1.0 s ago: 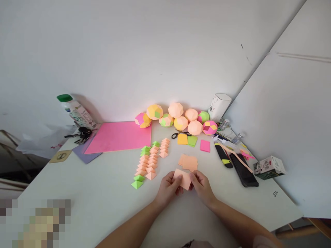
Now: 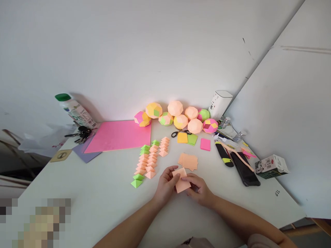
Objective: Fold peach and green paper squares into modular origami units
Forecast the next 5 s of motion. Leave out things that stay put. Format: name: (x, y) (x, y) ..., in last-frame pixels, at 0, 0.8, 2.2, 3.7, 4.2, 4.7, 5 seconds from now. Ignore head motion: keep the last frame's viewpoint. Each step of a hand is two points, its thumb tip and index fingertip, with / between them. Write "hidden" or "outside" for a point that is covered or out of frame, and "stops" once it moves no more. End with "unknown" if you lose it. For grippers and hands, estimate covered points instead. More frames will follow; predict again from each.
left hand: (179, 172)/(178, 168) (185, 178)/(183, 172) (185, 179)/(185, 179) stops
right hand: (186, 189)/(181, 180) (188, 179)/(187, 185) (189, 177)/(187, 174) (190, 175)/(188, 174) (190, 175)/(188, 175) (190, 175)/(188, 176) (188, 178)/(188, 177)

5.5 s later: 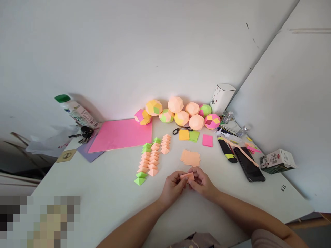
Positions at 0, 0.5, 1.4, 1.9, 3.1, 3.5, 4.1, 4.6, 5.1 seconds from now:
left hand: (187, 176)/(188, 177) (188, 178)/(189, 179) (187, 175)/(186, 175) (187, 178)/(188, 175) (186, 187)/(190, 176) (186, 188)/(191, 177) (186, 178)/(189, 176) stops

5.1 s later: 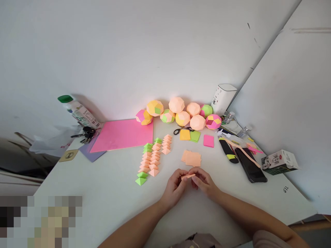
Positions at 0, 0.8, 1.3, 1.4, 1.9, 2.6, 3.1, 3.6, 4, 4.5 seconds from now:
left hand: (187, 177)/(190, 176) (190, 179)/(191, 175) (185, 172)/(185, 182) (184, 171)/(184, 181) (185, 171)/(185, 180) (190, 178)/(192, 179) (187, 175)/(190, 176) (189, 175)/(190, 178) (188, 175)/(191, 179) (190, 177)/(190, 184)
right hand: (193, 176)/(190, 176) (194, 172)/(190, 176) (195, 175)/(196, 170) (194, 179)/(195, 174) (190, 183)/(187, 179) (192, 176)/(193, 178) (192, 175)/(190, 172) (192, 174)/(192, 179) stops

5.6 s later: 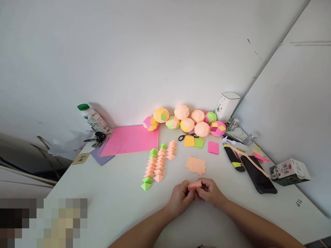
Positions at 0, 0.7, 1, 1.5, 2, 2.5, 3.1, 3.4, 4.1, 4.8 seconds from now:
peach paper square: (194, 185) (193, 184) (196, 183) (193, 180) (193, 178) (197, 182) (195, 186) (197, 184) (192, 181) (194, 181)
left hand: (195, 187)/(193, 194) (197, 187)/(194, 193) (194, 187)/(190, 190) (191, 180)/(182, 183) (190, 179)/(191, 176) (193, 183)/(195, 185) (194, 184)/(188, 184) (194, 183)/(191, 187) (188, 176)/(189, 188) (195, 183)/(197, 185)
right hand: (195, 190)/(197, 191) (195, 185)/(196, 190) (197, 182)/(199, 188) (196, 183)/(199, 188) (199, 185)/(196, 176) (197, 183)/(198, 185) (195, 187)/(200, 189) (198, 182)/(200, 185) (196, 189)/(193, 190) (196, 183)/(196, 185)

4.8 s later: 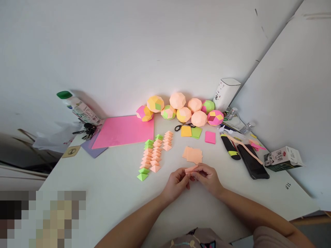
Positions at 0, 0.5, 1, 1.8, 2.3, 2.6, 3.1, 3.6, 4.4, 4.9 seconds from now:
left hand: (191, 173)/(194, 174) (191, 174)/(193, 175) (191, 174)/(193, 176) (190, 171)/(193, 171) (192, 173)/(192, 178) (192, 174)/(189, 182) stops

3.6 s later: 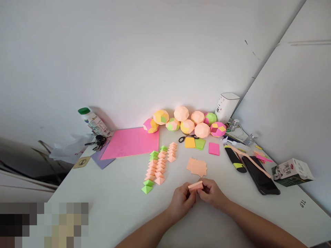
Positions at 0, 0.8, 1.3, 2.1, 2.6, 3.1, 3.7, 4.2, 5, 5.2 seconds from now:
left hand: (195, 189)/(195, 195) (195, 188)/(195, 194) (196, 187)/(195, 195) (192, 188)/(189, 190) (191, 182)/(185, 184) (194, 185)/(196, 185) (194, 187)/(193, 183) (194, 187)/(198, 181) (196, 189)/(202, 182) (196, 189)/(202, 183)
right hand: (197, 191)/(200, 193) (196, 190)/(198, 193) (200, 190)/(202, 192) (198, 182)/(202, 189) (199, 184)/(204, 186) (200, 184)/(198, 185) (198, 190)/(205, 193) (197, 186)/(202, 192) (198, 185)/(201, 186) (198, 186)/(199, 183)

